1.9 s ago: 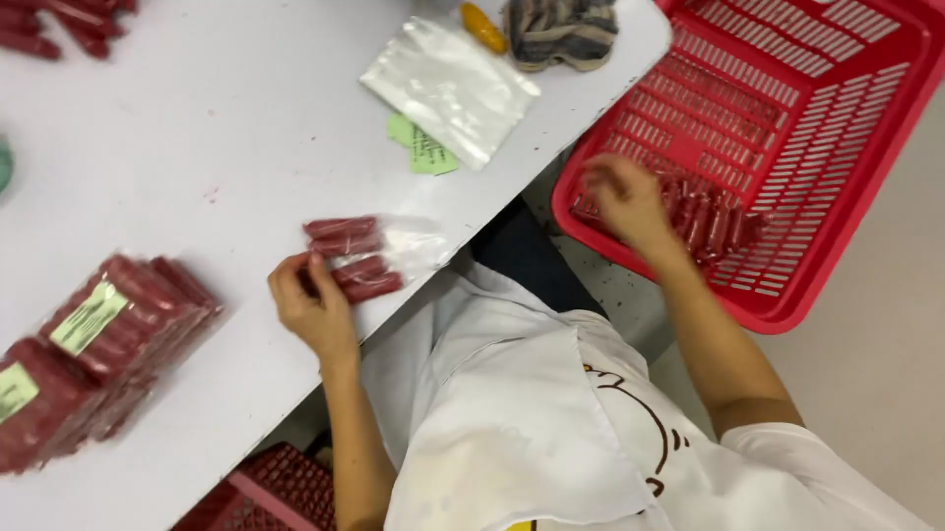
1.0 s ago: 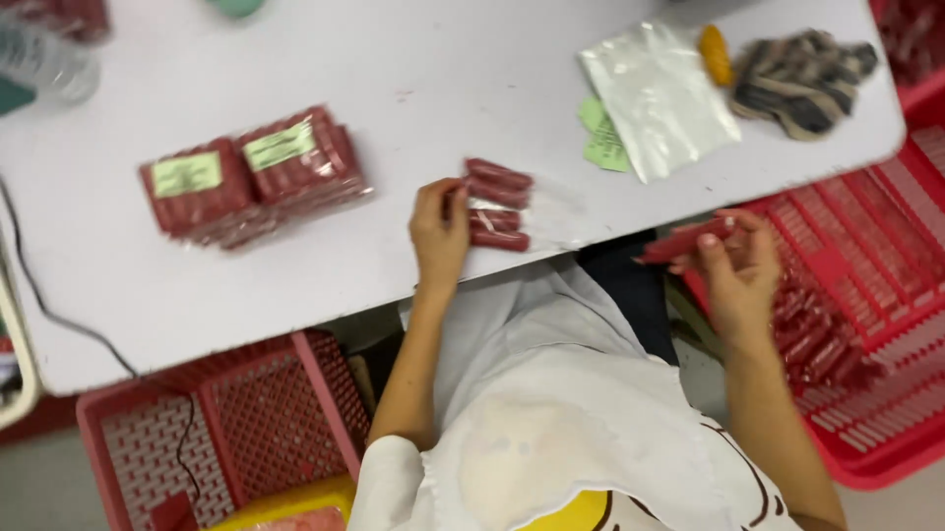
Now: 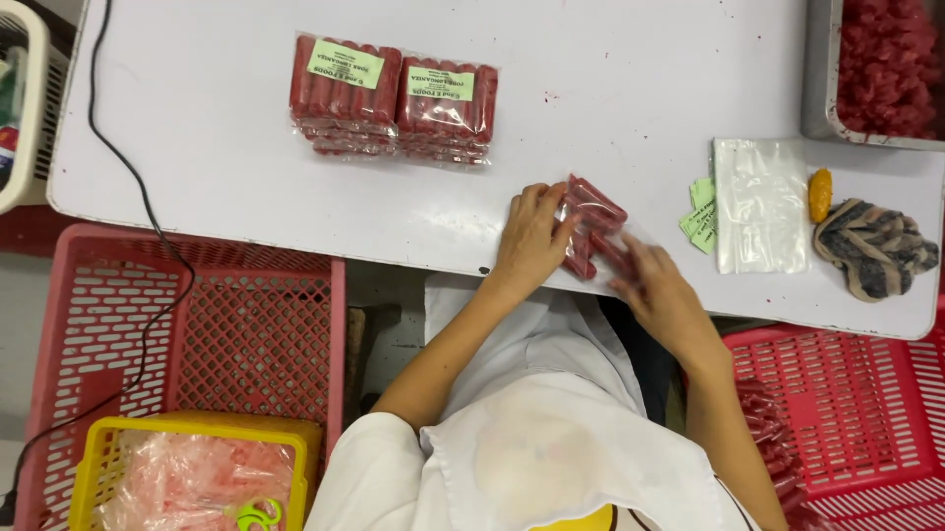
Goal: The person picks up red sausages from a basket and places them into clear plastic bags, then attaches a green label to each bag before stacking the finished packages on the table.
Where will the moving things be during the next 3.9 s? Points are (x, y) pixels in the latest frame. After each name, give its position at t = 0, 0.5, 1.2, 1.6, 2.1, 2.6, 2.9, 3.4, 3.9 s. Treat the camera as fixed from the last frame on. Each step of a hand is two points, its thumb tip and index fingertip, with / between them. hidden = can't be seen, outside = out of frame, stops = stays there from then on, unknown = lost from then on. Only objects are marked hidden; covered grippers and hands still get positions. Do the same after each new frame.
clear plastic bag of sausages: (594, 229) (590, 215) (556, 218) (540, 219) (549, 204) (573, 186) (571, 201) stops
green paper label: hidden hidden hidden hidden (703, 225) (703, 225) (703, 225) (711, 238) (699, 272)
left hand: (575, 220)/(565, 188) (588, 228)/(593, 201) (554, 278)/(552, 252) (553, 285)/(553, 280) (583, 247)/(584, 215) (604, 214)/(607, 203) (671, 286)/(697, 281) (694, 246)/(717, 221) (693, 276)/(703, 264)
right hand: (612, 283)/(620, 235) (586, 284)/(589, 284) (568, 260)/(590, 208) (549, 263)/(553, 206) (601, 248)/(603, 227) (675, 250)/(677, 235) (707, 250)/(709, 248) (722, 254)/(725, 244) (706, 273)/(706, 272)

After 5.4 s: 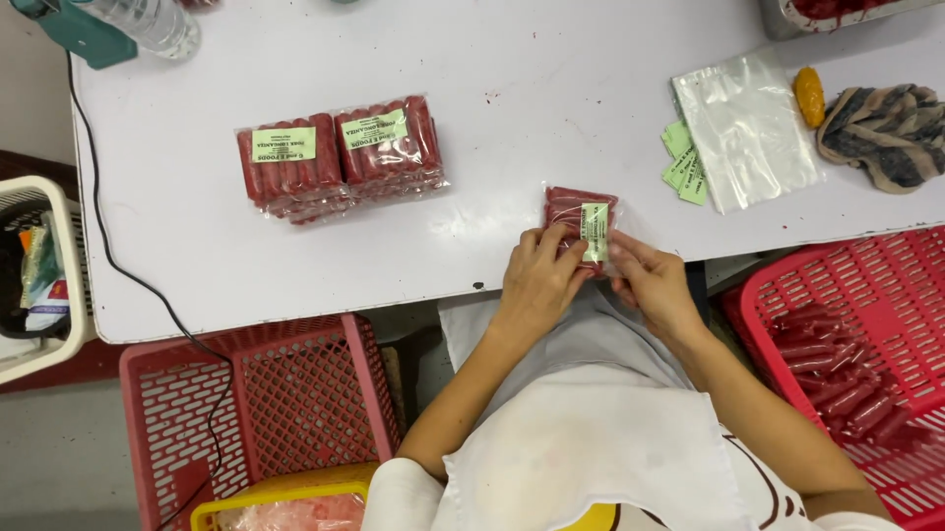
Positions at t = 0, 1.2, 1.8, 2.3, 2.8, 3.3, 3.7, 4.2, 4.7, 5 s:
clear plastic bag of sausages: (579, 229) (574, 261) (566, 231) (571, 218) (554, 224) (397, 145) (374, 144) (368, 148) (212, 124) (144, 101)
green paper label: (594, 232) (577, 259) hidden hidden (550, 218) (390, 132) (366, 129) (363, 134) (203, 109) (135, 83)
double stack of sausage packages: (341, 158) (341, 158) (341, 158) (341, 158) (341, 158) (341, 158) (341, 158) (345, 166) (204, 147) (130, 118)
left hand: (589, 269)/(582, 244) (583, 215)/(563, 182) (556, 236)/(555, 235) (571, 241)/(570, 205) (522, 238)/(490, 202) (383, 173)/(334, 137) (322, 179)/(287, 150) (241, 213)/(252, 231) (146, 152)/(108, 151) (64, 119)/(31, 118)
right hand: (609, 250)/(608, 235) (601, 226)/(613, 185) (593, 232)/(589, 192) (580, 227)/(568, 200) (577, 240)/(594, 180) (429, 148)/(419, 105) (393, 142)/(418, 98) (385, 137)/(410, 122) (175, 118)/(235, 102) (130, 92)/(190, 80)

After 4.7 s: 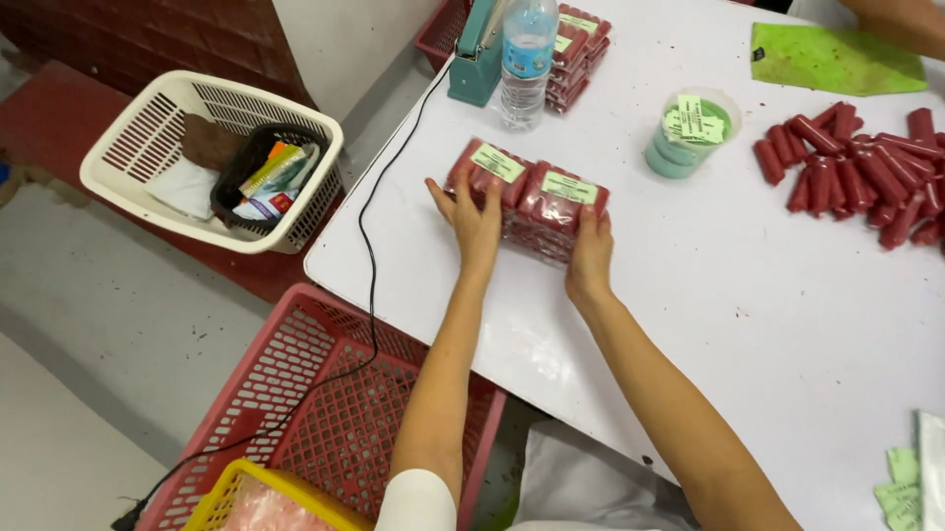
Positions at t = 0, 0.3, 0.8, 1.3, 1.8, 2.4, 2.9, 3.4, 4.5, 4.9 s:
clear plastic bag of sausages: (563, 199) (503, 145) (487, 125) stops
green paper label: (569, 187) (508, 133) (491, 113) stops
double stack of sausage packages: (526, 202) (473, 145) (460, 124) (459, 126) (456, 150) stops
clear plastic bag: hidden hidden hidden hidden outside outside outside outside (806, 442) (799, 437)
left hand: (498, 183)/(470, 164) (444, 122)/(422, 106) (429, 104)/(407, 92) (462, 98)/(429, 71) (533, 148)/(514, 119) outside outside outside (864, 499)/(864, 517) (860, 497)/(861, 514)
right hand: (578, 192)/(596, 198) (520, 143)/(543, 153) (502, 121)/(525, 135) (545, 170)/(544, 173) (648, 392)/(632, 380) outside outside outside outside outside

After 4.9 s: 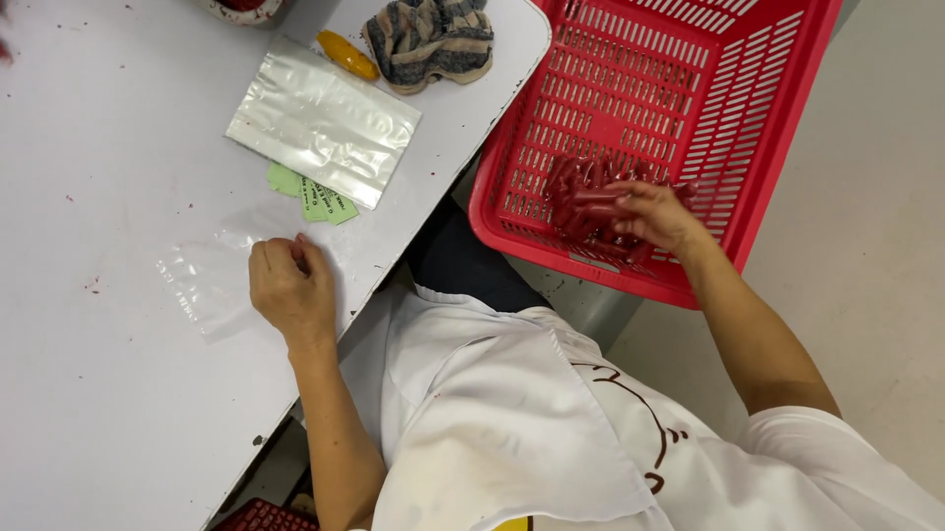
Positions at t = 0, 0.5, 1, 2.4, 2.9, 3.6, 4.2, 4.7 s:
clear plastic bag: (229, 276) (225, 272) (228, 272) (162, 359) (135, 362) (163, 341) (217, 320) (268, 295)
handful of red sausages: (605, 202) (574, 187) (568, 214) (223, 334) (201, 329) (200, 338) (196, 335) (252, 308)
left hand: (292, 243)/(298, 259) (292, 241)/(298, 258) (289, 240)/(290, 261) (160, 341)/(171, 325) (181, 354)/(174, 344) (205, 325)/(195, 313) (252, 320)/(262, 314) (210, 329)/(194, 313)
right hand: (618, 203)/(609, 186) (583, 204)/(581, 188) (582, 226)/(567, 224) (226, 352)/(208, 312) (219, 343)/(200, 312) (246, 338)/(216, 319) (259, 345)/(246, 341) (270, 297)/(251, 271)

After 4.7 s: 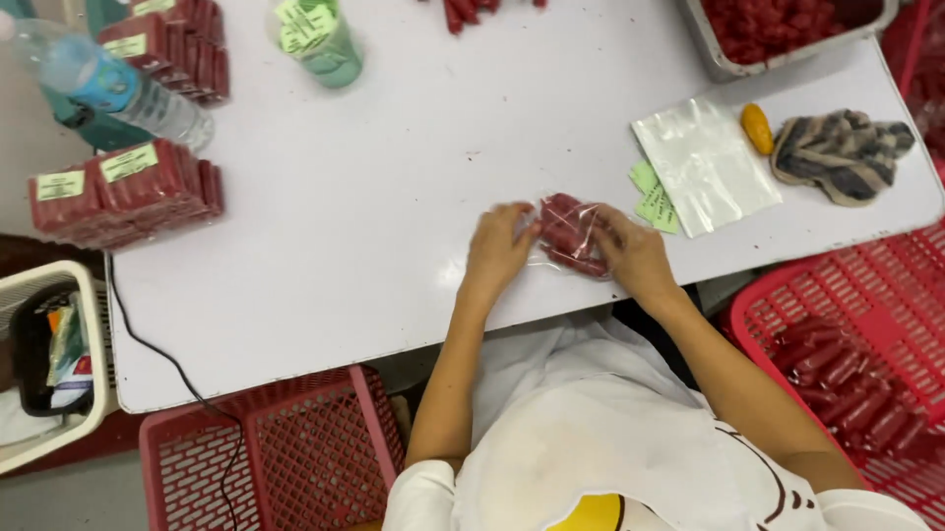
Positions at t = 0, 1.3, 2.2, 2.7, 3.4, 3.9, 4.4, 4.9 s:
clear plastic bag: (569, 236) (558, 235) (571, 236) (578, 237) (544, 235) (553, 234) (559, 230) (532, 232)
small bunch of red sausages: hidden hidden (763, 293) (600, 257) hidden hidden hidden hidden
left hand: (539, 226)/(531, 210) (529, 228)/(516, 210) (525, 233)/(524, 221) (533, 226)/(524, 201) (613, 296)/(587, 248) (571, 244)/(571, 230) (540, 297)/(532, 273) (542, 285)/(538, 263)
right hand: (588, 236)/(590, 212) (637, 258)/(624, 245) (744, 309)/(761, 263) (607, 277)/(603, 245) (617, 276)/(634, 232) (608, 271)/(597, 259) (560, 279)/(570, 237) (576, 289)/(557, 230)

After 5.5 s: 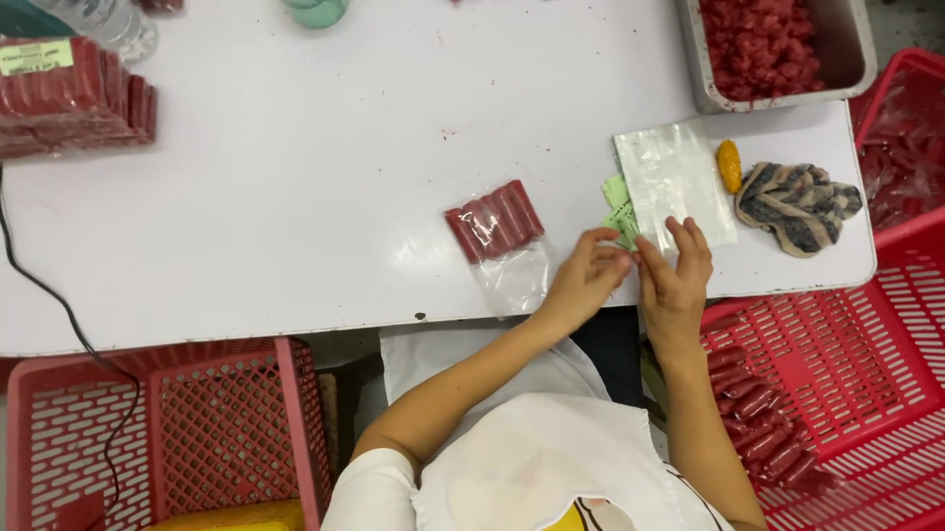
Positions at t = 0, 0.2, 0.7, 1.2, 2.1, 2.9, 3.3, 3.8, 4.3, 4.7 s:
clear plastic bag: (499, 232) (499, 232) (499, 232) (499, 232) (494, 232) (523, 241) (532, 248) (521, 287) (493, 230) (506, 244)
green paper label: (625, 226) (636, 240) (670, 245) (666, 247) (531, 290) (528, 247) (540, 231) (508, 291) hidden hidden
left hand: (626, 261)/(615, 236) (627, 248)/(616, 222) (608, 247)/(605, 227) (623, 226)/(620, 216) (519, 281)/(516, 274) (511, 278)/(512, 263) (545, 243)/(533, 238) (524, 230)/(525, 236) (455, 244)/(450, 231) (475, 244)/(477, 233)
right hand: (638, 253)/(639, 240) (644, 273)/(657, 248) (674, 252)/(672, 252) (671, 251)/(668, 251) (533, 294)/(532, 298) (532, 263)/(534, 257) (579, 302)/(561, 270) (579, 298)/(589, 302) (498, 238)/(476, 213) (498, 283)/(492, 260)

